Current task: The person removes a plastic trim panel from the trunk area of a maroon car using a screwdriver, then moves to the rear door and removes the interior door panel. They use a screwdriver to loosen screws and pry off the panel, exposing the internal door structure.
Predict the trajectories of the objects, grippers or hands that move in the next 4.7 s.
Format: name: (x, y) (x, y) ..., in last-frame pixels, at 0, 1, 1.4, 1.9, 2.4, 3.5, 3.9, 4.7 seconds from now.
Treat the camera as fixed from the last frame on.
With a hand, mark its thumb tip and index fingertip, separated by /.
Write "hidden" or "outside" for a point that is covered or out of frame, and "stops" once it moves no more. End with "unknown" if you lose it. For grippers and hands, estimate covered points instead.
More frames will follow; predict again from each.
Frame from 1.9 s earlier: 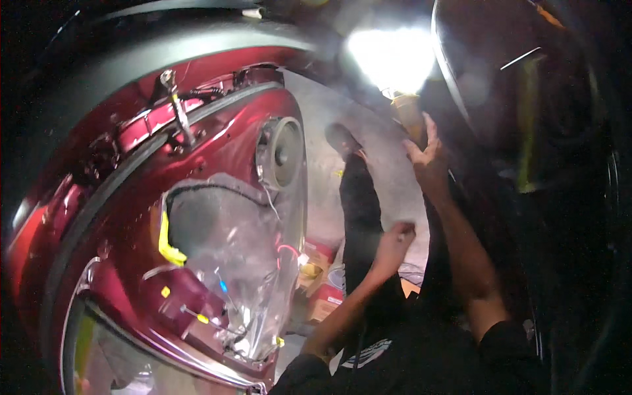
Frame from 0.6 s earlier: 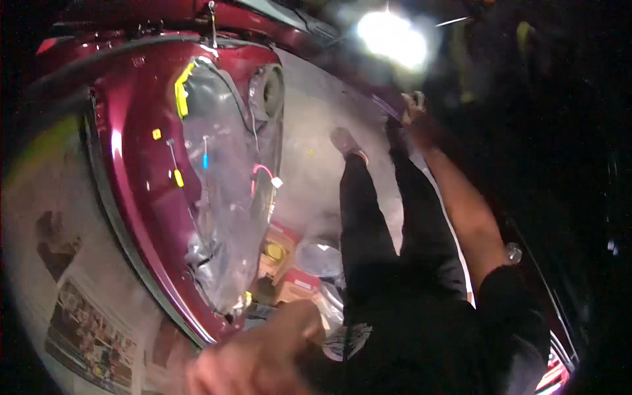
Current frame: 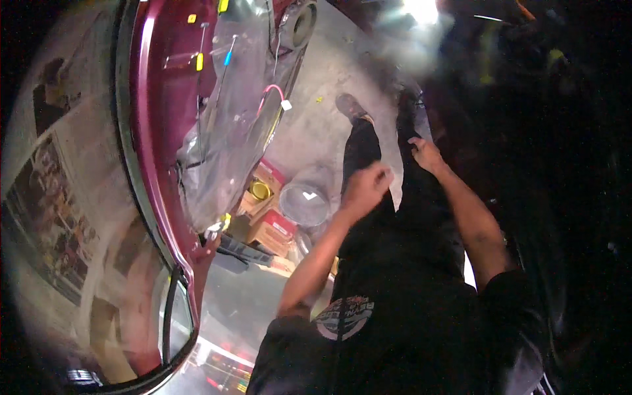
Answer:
left hand: (390, 183)/(390, 177) (354, 241)/(354, 234) (341, 275)/(344, 271) (323, 259)/(324, 259) (337, 257)/(341, 258) (361, 250)/(365, 249) (370, 253)/(375, 253) (350, 240)/(353, 239)
right hand: (414, 149)/(411, 140) (400, 214)/(398, 205) (378, 278)/(381, 272) (387, 296)/(393, 290) (425, 282)/(420, 275) (427, 275)/(431, 264) (415, 267)/(414, 256) (421, 245)/(417, 237)

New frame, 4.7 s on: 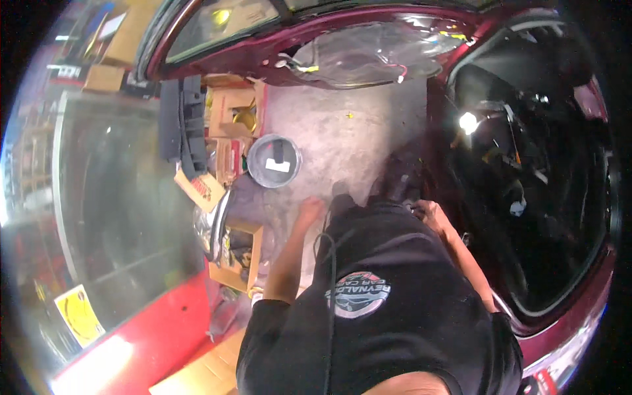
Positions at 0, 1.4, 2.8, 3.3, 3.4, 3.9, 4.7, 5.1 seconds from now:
metal clip pry tool: hidden hidden hidden (451, 134) (429, 120) (391, 108) (388, 93) (387, 92)
left hand: (323, 203)/(324, 205) (298, 204)/(299, 203) (349, 166)/(348, 169) (350, 171)/(347, 171) (369, 190)/(368, 187) (373, 188)/(373, 189) (381, 96)/(384, 96) (381, 96)/(383, 95)
right hand: (417, 213)/(415, 207) (389, 197)/(389, 193) (497, 154)/(498, 155) (446, 135)/(444, 130) (424, 130)/(421, 126) (392, 113)/(391, 111) (385, 99)/(387, 94) (385, 98)/(387, 93)

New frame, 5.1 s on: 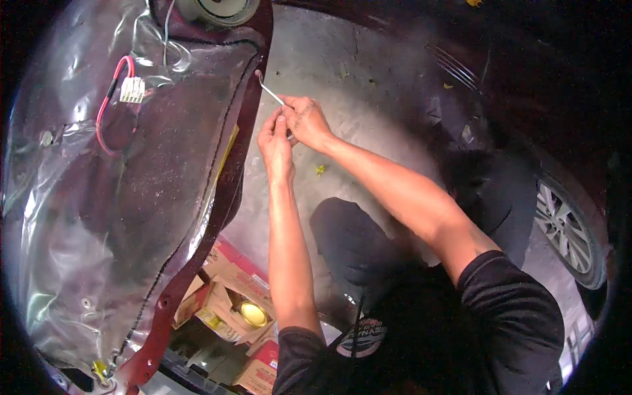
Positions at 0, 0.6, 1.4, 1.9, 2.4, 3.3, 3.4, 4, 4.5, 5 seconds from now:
metal clip pry tool: (278, 99) (275, 102) (273, 98) (267, 98) (270, 101) (271, 101) (271, 101) (287, 125) (297, 236) (118, 391)
left hand: (280, 116)/(284, 108) (279, 118)/(275, 111) (278, 110)/(270, 103) (263, 84)/(257, 75) (259, 82)/(258, 78) (261, 82)/(260, 79) (261, 82)/(261, 79) (270, 108)/(261, 106) (258, 260)/(265, 255) (162, 394)/(158, 394)
right hand: (286, 109)/(280, 100) (285, 109)/(277, 100) (283, 108)/(276, 98) (275, 104)/(268, 104) (269, 106)/(263, 109) (268, 103)/(264, 111) (268, 102)/(265, 111) (293, 128)/(296, 137) (312, 228)/(317, 220) (130, 393)/(111, 387)

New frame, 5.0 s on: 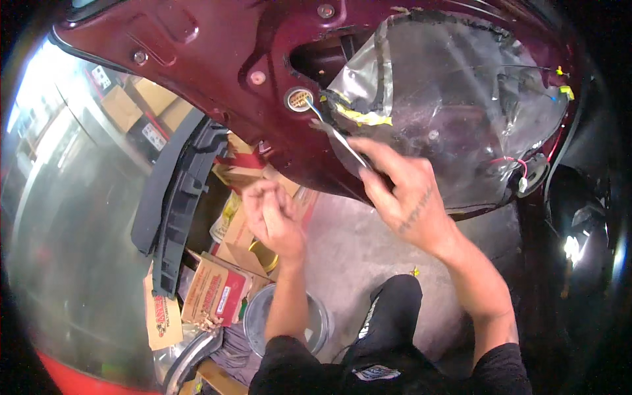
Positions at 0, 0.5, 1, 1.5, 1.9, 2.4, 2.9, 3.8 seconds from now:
metal clip pry tool: (351, 150) (314, 96) (309, 80) (308, 82) (297, 84) (282, 78) (294, 92) (482, 294)
small pink plastic clip: (258, 77) (258, 77) (258, 77) (266, 76) (257, 78) (263, 79) (400, 190) (479, 282)
left hand: (274, 187)/(274, 181) (269, 85)/(261, 72) (264, 84)/(259, 74) (266, 85)/(261, 75) (262, 85)/(258, 75) (266, 85)/(262, 76) (269, 99)/(265, 82) (478, 273)/(476, 276)
right hand: (370, 174)/(362, 145) (339, 110)/(324, 96) (338, 99)/(336, 91) (342, 98)/(328, 89) (334, 99)/(314, 86) (316, 100)/(315, 87) (330, 122)/(321, 110) (482, 311)/(483, 305)

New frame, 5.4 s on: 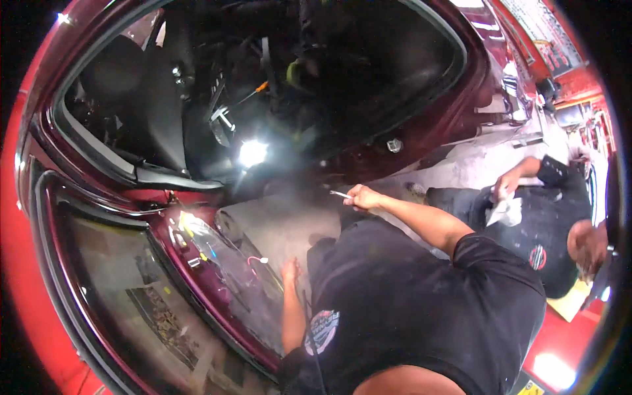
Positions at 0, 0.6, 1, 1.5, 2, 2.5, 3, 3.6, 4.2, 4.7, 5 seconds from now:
metal clip pry tool: (343, 195) (387, 33) (380, 35) (426, 59) (485, 138) (490, 157) (480, 150) (468, 122) (318, 143) (313, 114) (323, 100)
black interior door panel: (365, 69) (365, 69) (365, 69) (349, 61) (375, 104) (385, 120) (379, 119) (376, 113) (370, 109) (356, 103) (356, 103)
left hand: (293, 257)/(296, 259) (293, 229)/(297, 230) (275, 207)/(280, 209) (316, 116)/(317, 117) (325, 141)/(324, 146) (305, 146)/(309, 144) (298, 162)/(303, 161) (324, 152)/(328, 152) (316, 150)/(311, 141) (288, 172)/(289, 172) (294, 161)/(294, 168)
right hand: (347, 203)/(351, 205) (376, 42)/(386, 48) (368, 49)/(373, 46) (411, 78)/(414, 84) (464, 151)/(469, 156) (471, 170)/(470, 169) (472, 168)/(470, 167) (469, 130)/(469, 129) (321, 147)/(317, 144) (314, 125)/(316, 121) (324, 112)/(329, 111)

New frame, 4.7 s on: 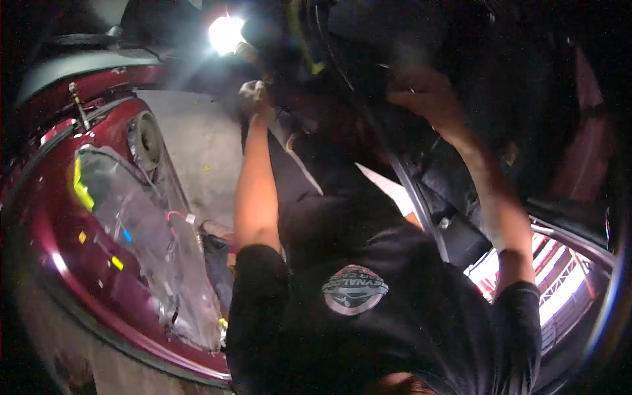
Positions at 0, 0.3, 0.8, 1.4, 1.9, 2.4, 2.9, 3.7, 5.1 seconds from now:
work light with yellow handle: (238, 45) (238, 45) (249, 121) (310, 86) (305, 89) (299, 97) (308, 97) (342, 87) (297, 65)
metal clip pry tool: (403, 84) (427, 81) (382, 69) (372, 86) (365, 89) (367, 89) (360, 87) (425, 81) (541, 165)
black interior door panel: (434, 123) (434, 123) (434, 123) (434, 123) (434, 123) (434, 123) (434, 123) (434, 123) (454, 109)
left hand: (266, 83)/(265, 82) (277, 69)/(271, 76) (302, 148)/(295, 144) (330, 131)/(312, 137) (328, 131)/(310, 134) (325, 134)/(307, 131) (331, 134)/(313, 139) (328, 129)/(323, 120) (312, 105)/(298, 116)
right hand: (394, 101)/(394, 92) (418, 98)/(417, 96) (386, 81)/(386, 77) (374, 90)/(372, 85) (372, 91)/(371, 85) (383, 94)/(371, 89) (375, 90)/(367, 86) (426, 94)/(422, 93) (539, 176)/(538, 176)

